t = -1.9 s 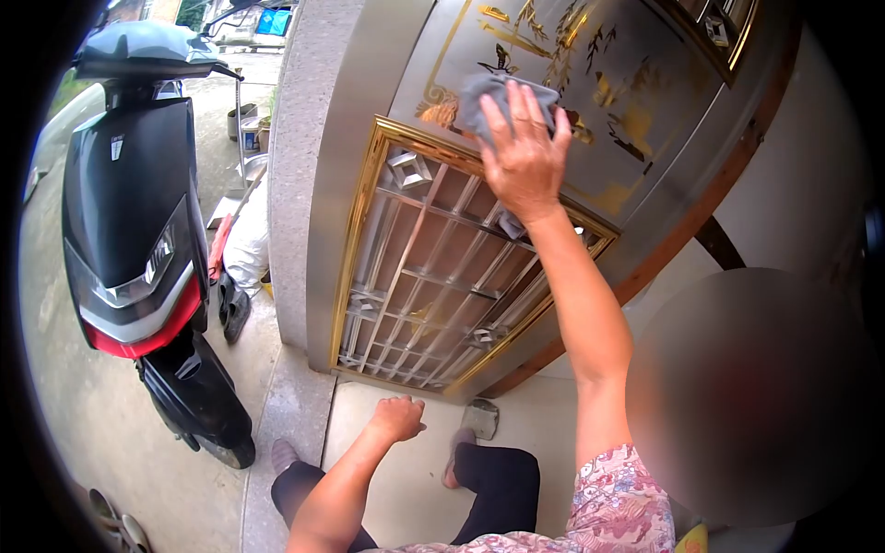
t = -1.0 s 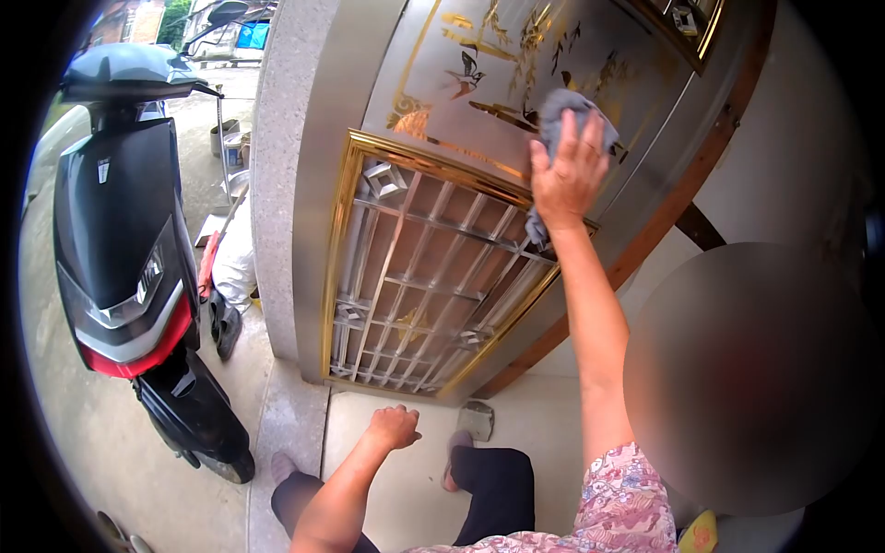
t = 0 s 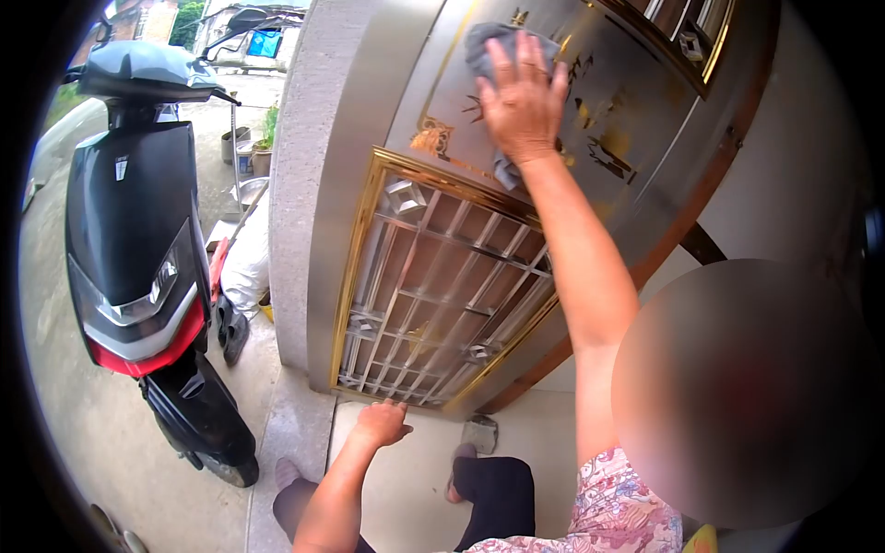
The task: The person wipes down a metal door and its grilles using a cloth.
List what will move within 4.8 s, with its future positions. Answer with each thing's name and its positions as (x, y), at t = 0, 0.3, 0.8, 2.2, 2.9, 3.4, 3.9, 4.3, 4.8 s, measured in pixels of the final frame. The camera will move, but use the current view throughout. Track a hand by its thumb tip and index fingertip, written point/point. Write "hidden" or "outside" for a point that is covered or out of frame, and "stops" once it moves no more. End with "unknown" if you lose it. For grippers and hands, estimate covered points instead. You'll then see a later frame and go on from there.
grey cleaning cloth: (506, 69) (636, 132) (633, 81) (646, 105) (547, 15) (395, 81) (557, 103) (645, 185) (556, 134)
left hand: (412, 430)/(401, 411) (411, 435)/(400, 415) (422, 439)/(411, 422) (409, 437)/(397, 419) (427, 442)/(417, 423) (418, 441)/(409, 426) (410, 436)/(400, 419) (413, 439)/(404, 422) (422, 442)/(413, 425)
right hand: (481, 82)/(493, 44) (621, 132)/(649, 114) (615, 68)/(647, 57) (639, 96)/(664, 77) (522, 9)/outside (394, 108)/(371, 77) (536, 126)/(539, 91) (632, 184)/(656, 167) (528, 155)/(548, 123)

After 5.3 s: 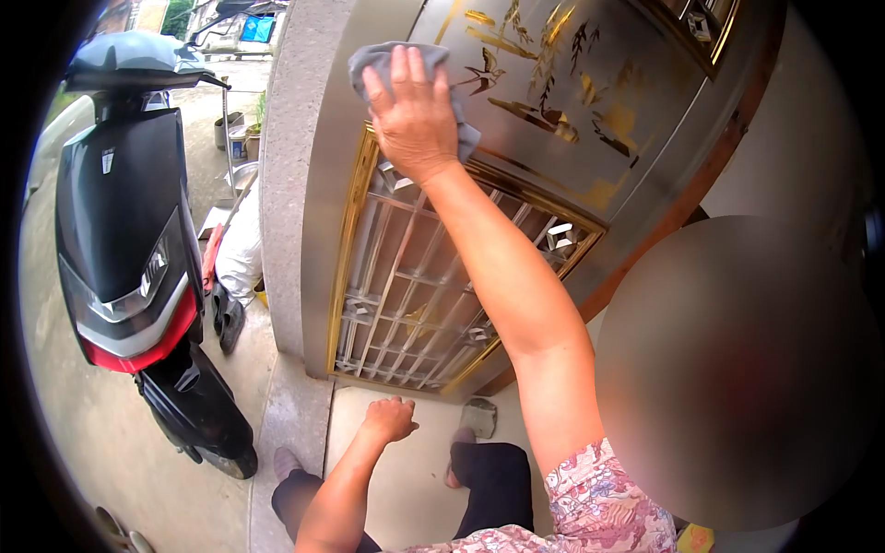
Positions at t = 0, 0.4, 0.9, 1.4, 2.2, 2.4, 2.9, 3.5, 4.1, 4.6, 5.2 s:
grey cleaning cloth: (401, 83) (462, 122) (626, 189) (620, 192) (613, 195) (608, 192) (464, 133) (331, 197) (331, 218) (445, 129) (594, 210)
left hand: (417, 427)/(406, 410) (420, 425)/(408, 409) (419, 432)/(409, 414) (421, 430)/(410, 412) (426, 429)/(415, 413) (423, 431)/(414, 414) (413, 434)/(404, 417) (410, 432)/(399, 416) (400, 422)/(389, 404) (414, 422)/(403, 402) (419, 424)/(408, 406)
right hand: (377, 111)/(373, 69) (443, 151)/(435, 121) (597, 200)/(620, 178) (577, 209)/(619, 182) (577, 210)/(618, 181) (570, 208)/(604, 183) (425, 164)/(434, 120) (316, 218)/(296, 195) (320, 251)/(301, 234) (439, 158)/(421, 133) (594, 223)/(594, 190)

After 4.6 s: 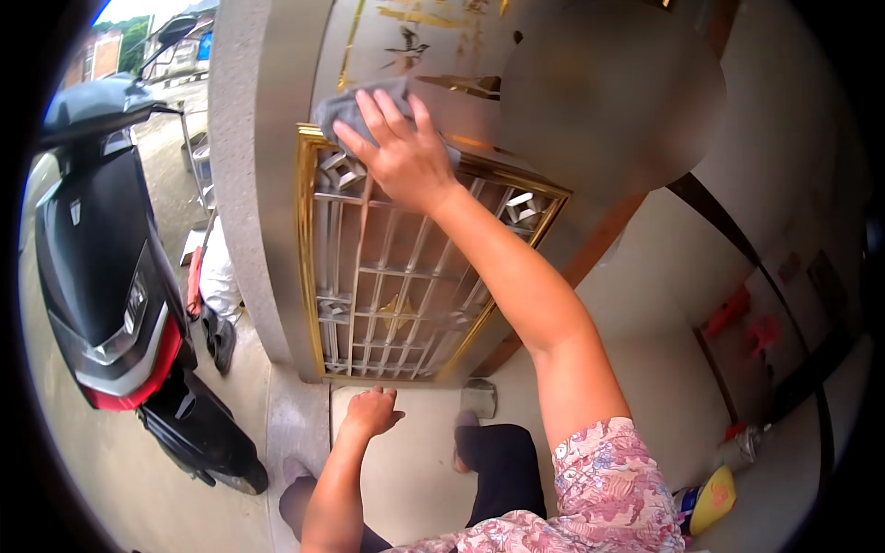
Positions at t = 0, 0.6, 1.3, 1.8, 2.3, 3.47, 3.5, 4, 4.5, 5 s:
grey cleaning cloth: (371, 116) (550, 174) (546, 252) (485, 323) (498, 288) (450, 312) (451, 305) (433, 315) (433, 302) (435, 307)
left hand: (402, 416)/(389, 398) (408, 417)/(394, 400) (415, 421)/(403, 404) (407, 421)/(395, 405) (400, 421)/(387, 405) (403, 431)/(391, 413) (404, 431)/(393, 413) (409, 432)/(400, 415) stops
right hand: (370, 147)/(345, 125) (554, 189)/(546, 153) (517, 257)/(550, 242) (489, 310)/(517, 291) (490, 284)/(511, 255) (450, 317)/(463, 291) (451, 310)/(464, 283) (450, 283)/(448, 270) (439, 298)/(449, 268) (459, 279)/(449, 271)

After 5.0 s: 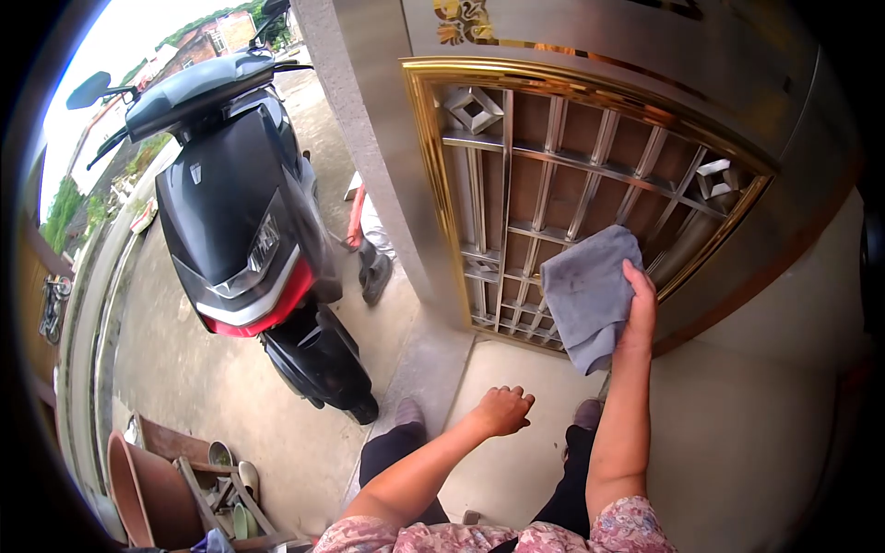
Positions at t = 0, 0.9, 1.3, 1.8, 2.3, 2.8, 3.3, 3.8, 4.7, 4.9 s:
grey cleaning cloth: (589, 293) (593, 281) (591, 294) (560, 304) (552, 289) (566, 278) (548, 256) (543, 260) (481, 272) (510, 261)
right hand: (624, 264)/(616, 250) (608, 271)/(628, 245) (612, 273)/(625, 249) (580, 284)/(597, 256) (571, 267)/(585, 237) (572, 270)/(590, 240) (545, 272)/(567, 238) (547, 267)/(558, 234) (503, 235)/(505, 220) (516, 259)/(524, 227)

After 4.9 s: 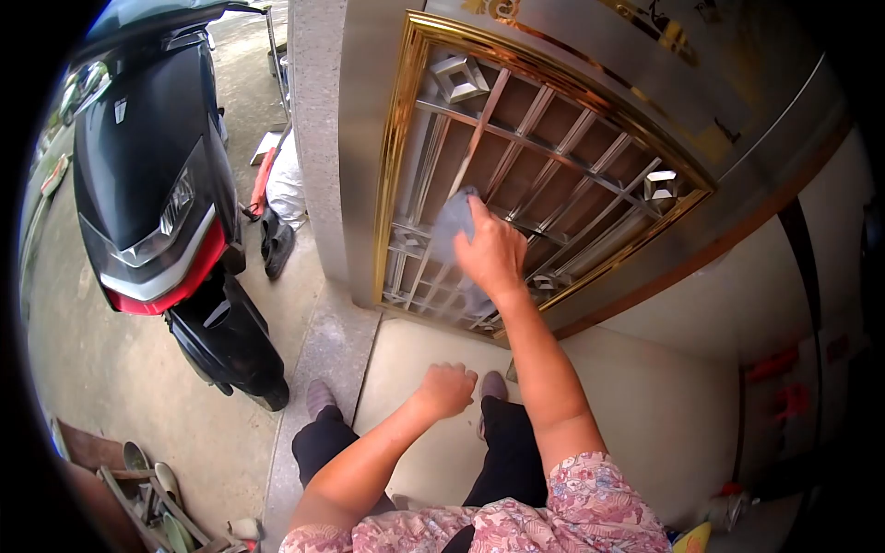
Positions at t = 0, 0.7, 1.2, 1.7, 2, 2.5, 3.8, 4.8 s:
grey cleaning cloth: (455, 235) (474, 228) (452, 192) (503, 200) (480, 139) (431, 231) (430, 245) (463, 333)
left hand: (469, 404)/(466, 381) (470, 402)/(468, 379) (476, 400)/(471, 379) (477, 399)/(474, 377) (479, 402)/(476, 380) (471, 403)/(467, 380) (478, 399)/(474, 377) (490, 333)/(461, 281)
right hand: (462, 233)/(472, 203) (484, 217)/(505, 173) (488, 154)/(497, 123) (531, 157)/(538, 133) (485, 129)/(519, 86) (440, 228)/(466, 198) (444, 221)/(462, 195) (496, 309)/(474, 291)

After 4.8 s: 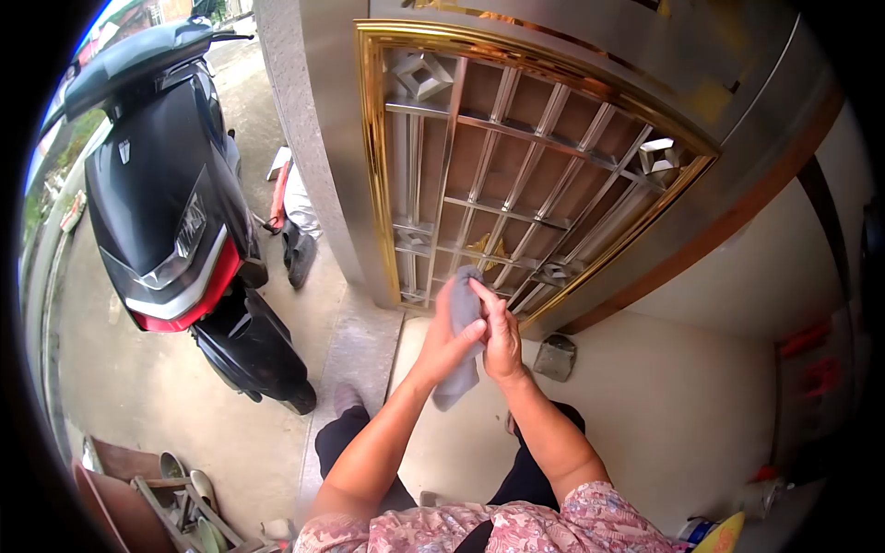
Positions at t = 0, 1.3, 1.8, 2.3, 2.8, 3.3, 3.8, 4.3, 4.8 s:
grey cleaning cloth: (462, 329) (433, 177) (434, 256) (447, 251) (465, 273) (530, 265) (563, 264) (581, 277) (494, 328)
left hand: (488, 328)/(459, 277) (445, 164)/(415, 143) (444, 262)/(433, 233) (449, 262)/(450, 239) (474, 284)/(467, 259) (526, 286)/(529, 259) (553, 284)/(562, 255) (574, 294)/(580, 265) (495, 338)/(494, 312)
right hand: (494, 303)/(473, 286) (505, 323)/(513, 299) (507, 324)/(515, 301) (509, 319)/(517, 297) (504, 321)/(513, 300) (534, 308)/(542, 294) (566, 301)/(568, 292) (587, 297)/(577, 296) (543, 303)/(535, 306)

